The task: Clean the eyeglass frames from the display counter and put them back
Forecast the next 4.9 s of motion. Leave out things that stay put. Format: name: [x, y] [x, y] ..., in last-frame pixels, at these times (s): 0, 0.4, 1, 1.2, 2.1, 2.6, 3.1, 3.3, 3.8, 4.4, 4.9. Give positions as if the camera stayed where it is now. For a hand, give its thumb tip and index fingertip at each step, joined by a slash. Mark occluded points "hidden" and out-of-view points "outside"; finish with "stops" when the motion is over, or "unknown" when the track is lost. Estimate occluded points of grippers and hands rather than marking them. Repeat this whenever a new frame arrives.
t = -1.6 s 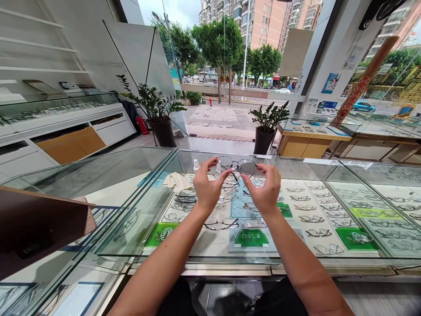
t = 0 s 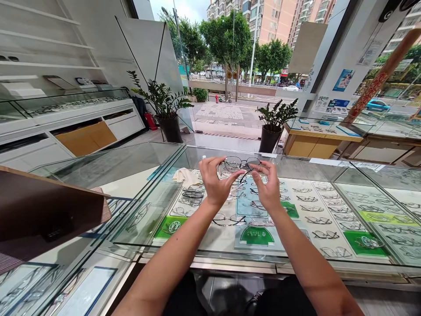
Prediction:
black thin-rimmed eyeglasses: [242, 166] [248, 162] [250, 162] [251, 162] [247, 163] [248, 162] [249, 163] [250, 162] [256, 166] [251, 167] [256, 183]
left hand: [244, 170]/[226, 158] [244, 167]/[231, 155] [243, 166]/[232, 156] [243, 166]/[233, 158] [242, 168]/[229, 157] [242, 167]/[231, 155] [242, 166]/[231, 156] [241, 167]/[228, 154] [245, 178]/[229, 161] [241, 168]/[233, 152] [245, 180]/[245, 162]
right hand: [253, 172]/[260, 164] [256, 170]/[269, 161] [258, 169]/[268, 160] [259, 168]/[268, 161] [256, 169]/[263, 161] [256, 170]/[266, 161] [258, 168]/[266, 160] [267, 167]/[269, 161] [278, 166]/[273, 164] [273, 162]/[266, 164] [253, 179]/[248, 187]

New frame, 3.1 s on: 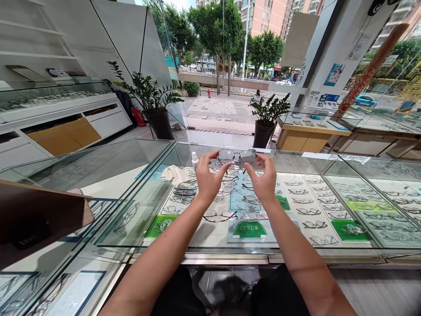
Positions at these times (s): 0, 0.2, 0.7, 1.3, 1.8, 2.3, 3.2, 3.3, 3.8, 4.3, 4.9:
black thin-rimmed eyeglasses: [237, 158] [237, 157] [241, 161] [239, 162] [244, 178] [244, 168] [219, 199] [219, 200] [219, 202] [216, 204] [216, 204]
thin metal eyeglasses: hidden hidden hidden [218, 193] [218, 193] [218, 193] hidden hidden hidden [220, 189] [227, 169]
left hand: [231, 161]/[220, 152] [229, 163]/[215, 150] [232, 174]/[215, 157] [229, 164]/[222, 148] [234, 176]/[235, 157] [233, 166]/[232, 168] [219, 199]/[218, 200] [218, 201]/[219, 202] [217, 199]/[219, 200] [219, 191]/[220, 192] [225, 169]/[222, 172]
right hand: [247, 164]/[255, 155] [255, 162]/[258, 155] [265, 161]/[261, 159] [261, 157]/[255, 159] [242, 174]/[237, 182] [240, 170]/[238, 171] [253, 163]/[249, 172] [252, 163]/[249, 172] [252, 163]/[249, 172] [250, 163]/[248, 174] [221, 200]/[219, 202]

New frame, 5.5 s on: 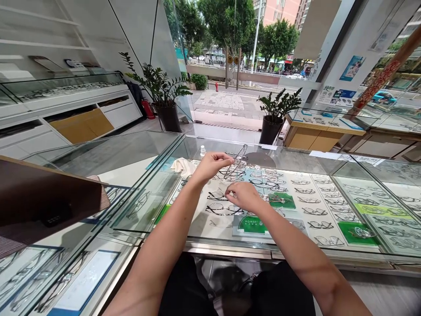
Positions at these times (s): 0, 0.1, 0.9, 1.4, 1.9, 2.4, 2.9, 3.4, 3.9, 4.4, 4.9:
thin metal eyeglasses: [237, 162] [237, 162] [245, 157] [248, 155] [247, 155] [245, 156] [235, 150] [246, 160] [252, 159] [250, 159] [246, 159]
small white spray bottle: [203, 152] [203, 152] [203, 152] [203, 152] [203, 152] [203, 152] [203, 152] [203, 152] [203, 152] [202, 155] [213, 153]
left hand: [236, 161]/[232, 164] [236, 159]/[233, 163] [243, 161]/[242, 161] [238, 157]/[237, 158] [239, 158]/[238, 160] [240, 158]/[238, 159] [226, 148]/[224, 151] [244, 163]/[242, 165] [244, 163]/[247, 165] [211, 157]/[203, 150] [207, 139]/[218, 154]
right hand: [229, 195]/[227, 199] [230, 190]/[231, 194] [247, 167]/[247, 170] [270, 157]/[267, 156] [256, 166]/[252, 158] [253, 165]/[249, 158] [255, 165]/[251, 164] [244, 169]/[241, 163] [248, 167]/[245, 166] [254, 164]/[250, 164] [256, 163]/[250, 165]

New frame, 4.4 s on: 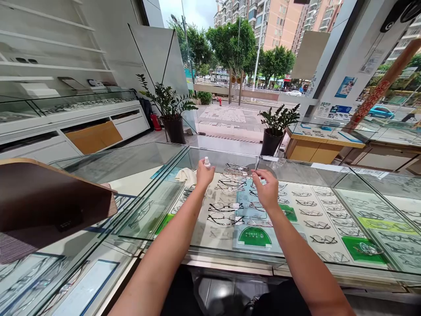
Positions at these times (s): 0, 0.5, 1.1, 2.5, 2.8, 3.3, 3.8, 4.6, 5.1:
thin metal eyeglasses: [250, 169] [246, 169] [246, 178] [250, 172] [251, 172] [250, 172] [251, 172] [251, 169] [254, 176]
small white spray bottle: [207, 165] [218, 163] [230, 170] [208, 159] [206, 163] [210, 164] stops
beige cleaning cloth: [187, 176] [187, 176] [187, 176] [187, 176] [187, 176] [187, 176] [187, 170] [230, 169] [239, 177]
left hand: [214, 167]/[207, 160] [211, 151]/[221, 165] [236, 168]/[232, 177] [214, 162]/[213, 159] [211, 167]/[208, 162] [211, 169]/[200, 159] [193, 169]/[185, 164] [228, 159]/[228, 160] [246, 175]/[245, 175]
right hand: [254, 174]/[250, 174] [255, 173]/[250, 175] [245, 179]/[241, 185] [253, 174]/[246, 178] [252, 175]/[245, 179] [253, 175]/[247, 179] stops

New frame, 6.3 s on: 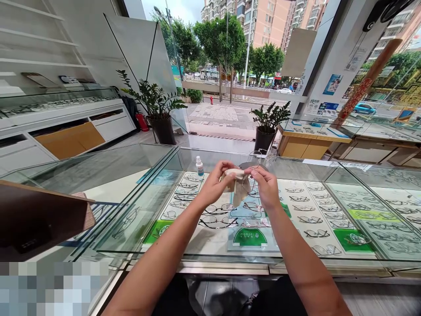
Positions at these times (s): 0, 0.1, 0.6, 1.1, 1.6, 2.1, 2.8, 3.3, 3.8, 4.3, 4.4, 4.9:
left hand: [236, 174]/[235, 170] [242, 181]/[241, 176] [235, 172]/[231, 174] [236, 171]/[230, 174] [243, 177]/[238, 178] [244, 179]/[236, 173] [245, 180]/[247, 181] [249, 184]/[247, 184] [249, 182]/[247, 177] stops

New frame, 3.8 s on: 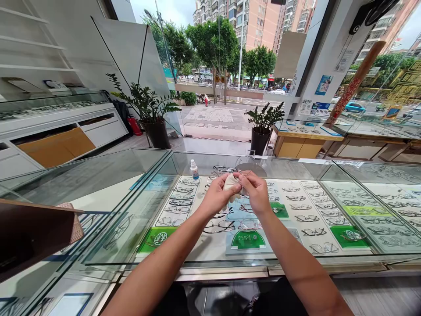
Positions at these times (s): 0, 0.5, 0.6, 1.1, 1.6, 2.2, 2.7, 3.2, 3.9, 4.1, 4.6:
thin metal eyeglasses: [243, 174] [242, 175] [241, 175] [240, 176] [240, 176] [248, 170] [235, 179] [232, 185] [232, 186] [233, 182] [231, 181]
beige cleaning cloth: [232, 185] [233, 189] [232, 188] [230, 188] [232, 189] [230, 187] [228, 177] stops
left hand: [244, 185]/[242, 179] [243, 188]/[243, 180] [242, 185]/[242, 179] [242, 187]/[242, 181] [242, 188]/[242, 182] [228, 172]/[230, 182] [223, 169]/[228, 179] [232, 175]/[232, 176] [225, 170]/[228, 177] [233, 178]/[232, 173] [232, 177]/[231, 173]
right hand: [240, 176]/[233, 177] [241, 175]/[236, 175] [240, 177]/[234, 177] [238, 177]/[232, 177] [240, 176]/[234, 177] [250, 170]/[243, 170] [233, 181]/[227, 185] [225, 189]/[222, 191] [227, 187]/[225, 192] stops

